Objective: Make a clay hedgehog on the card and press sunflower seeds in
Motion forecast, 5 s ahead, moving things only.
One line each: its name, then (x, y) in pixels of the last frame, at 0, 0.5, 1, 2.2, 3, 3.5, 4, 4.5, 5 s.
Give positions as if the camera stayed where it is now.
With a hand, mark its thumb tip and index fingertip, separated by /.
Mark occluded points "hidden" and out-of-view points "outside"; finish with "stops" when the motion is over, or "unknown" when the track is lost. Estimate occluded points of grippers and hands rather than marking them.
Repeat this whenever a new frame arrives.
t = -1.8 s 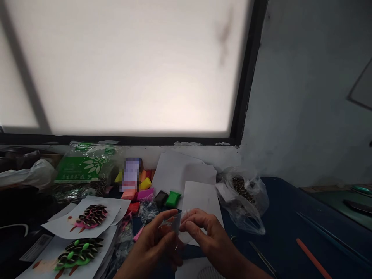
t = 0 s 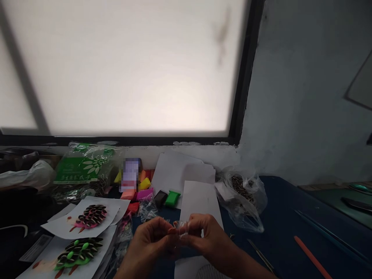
clear bag of brown clay: (176, 232) (176, 232) (176, 233) (177, 227) (177, 228) (174, 227) (160, 239) hidden hidden
left hand: (180, 229)/(172, 236) (179, 230)/(173, 234) (182, 230)/(173, 238) (179, 228)/(175, 231) (178, 225)/(172, 240) (180, 227)/(178, 218) (168, 224)/(159, 226) (179, 254)/(179, 262) (176, 257)/(178, 265)
right hand: (175, 238)/(173, 247) (181, 237)/(171, 241) (178, 242)/(174, 252) (182, 232)/(180, 242) (177, 237)/(177, 247) (179, 230)/(178, 242) (186, 223)/(191, 232) (190, 230)/(192, 240) (189, 242)/(199, 244)

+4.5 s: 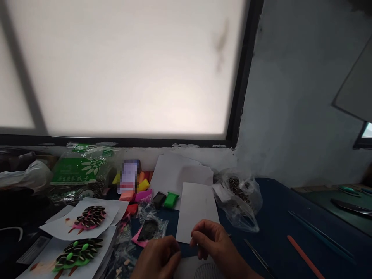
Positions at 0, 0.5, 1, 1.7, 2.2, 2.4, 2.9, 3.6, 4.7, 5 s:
left hand: (179, 253)/(178, 262) (175, 257)/(177, 265) (175, 256)/(176, 264) (176, 256)/(176, 264) (176, 259)/(177, 265) (179, 262)/(176, 265) (178, 261)/(176, 264) (178, 261)/(177, 264) (179, 261)/(176, 265) (182, 248)/(179, 258)
right hand: (190, 229)/(191, 239) (189, 241)/(198, 243) (191, 242)/(194, 244) (184, 260)/(186, 270) outside outside outside outside outside outside

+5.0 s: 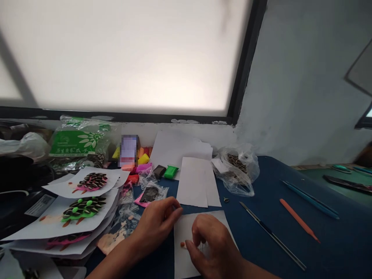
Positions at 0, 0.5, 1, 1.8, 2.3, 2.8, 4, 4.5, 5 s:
clear bag of brown clay: hidden (170, 209) (161, 195) (163, 188) hidden hidden hidden hidden hidden
clear bag of black clay: (151, 195) (151, 195) (151, 195) (151, 195) (172, 198) (170, 199) (170, 202) stops
left hand: (183, 206)/(180, 215) (174, 178)/(178, 191) (154, 186)/(156, 186) (153, 199)/(157, 194) (179, 189)/(175, 193) (178, 193)/(174, 196) (178, 197)/(175, 200) (180, 201)/(175, 202) (179, 200)/(173, 199)
right hand: (193, 240)/(198, 247) (183, 200)/(181, 206) (175, 191)/(177, 192) (162, 183)/(164, 182) (187, 186)/(187, 196) (183, 203)/(184, 199) (179, 201)/(175, 202) (183, 206)/(177, 202) (183, 207)/(177, 204)

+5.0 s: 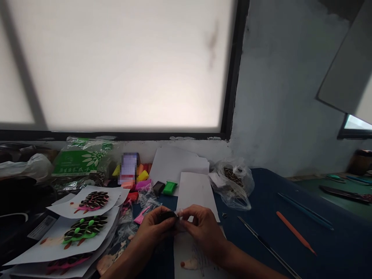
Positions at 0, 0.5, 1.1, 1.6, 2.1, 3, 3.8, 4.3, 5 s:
clear bag of black clay: (169, 219) (169, 219) (168, 219) (166, 219) (160, 215) hidden hidden hidden hidden
left hand: (177, 216)/(171, 216) (179, 218)/(172, 219) (179, 218)/(172, 218) (181, 219)/(170, 219) (161, 211)/(163, 197) (192, 217)/(194, 218) (186, 211)/(180, 220) (188, 212)/(183, 223) (187, 203)/(195, 219)
right hand: (181, 223)/(175, 220) (182, 225)/(177, 225) (182, 222)/(175, 223) (184, 221)/(181, 224) (187, 216)/(184, 220) (184, 219)/(185, 207) (189, 212)/(189, 220) (190, 213)/(192, 215) (190, 226)/(189, 204)

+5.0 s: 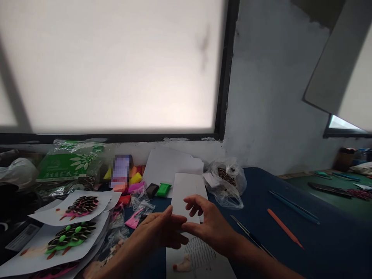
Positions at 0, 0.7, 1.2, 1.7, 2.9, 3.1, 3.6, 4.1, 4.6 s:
left hand: (179, 204)/(187, 219) (179, 204)/(187, 218) (179, 224)/(180, 220) (169, 240)/(176, 239) stops
right hand: (182, 226)/(182, 204) (183, 221)/(187, 217) (184, 222)/(181, 227) (189, 255)/(185, 261) (181, 261)/(182, 261) (179, 261)/(186, 264) (178, 262)/(186, 266) (188, 253)/(184, 263) (200, 252)/(184, 257)

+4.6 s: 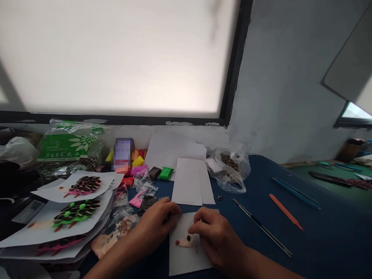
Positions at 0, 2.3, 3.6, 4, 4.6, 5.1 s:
left hand: (173, 219)/(180, 220) (176, 237)/(182, 216) (173, 215)/(176, 225) (165, 200)/(170, 203) (162, 202)/(170, 210) (155, 200)/(164, 200)
right hand: (203, 231)/(188, 235) (187, 245)/(184, 241) (189, 201)/(191, 204) (196, 199)/(197, 192) (170, 192)/(171, 191) (166, 180)/(166, 175)

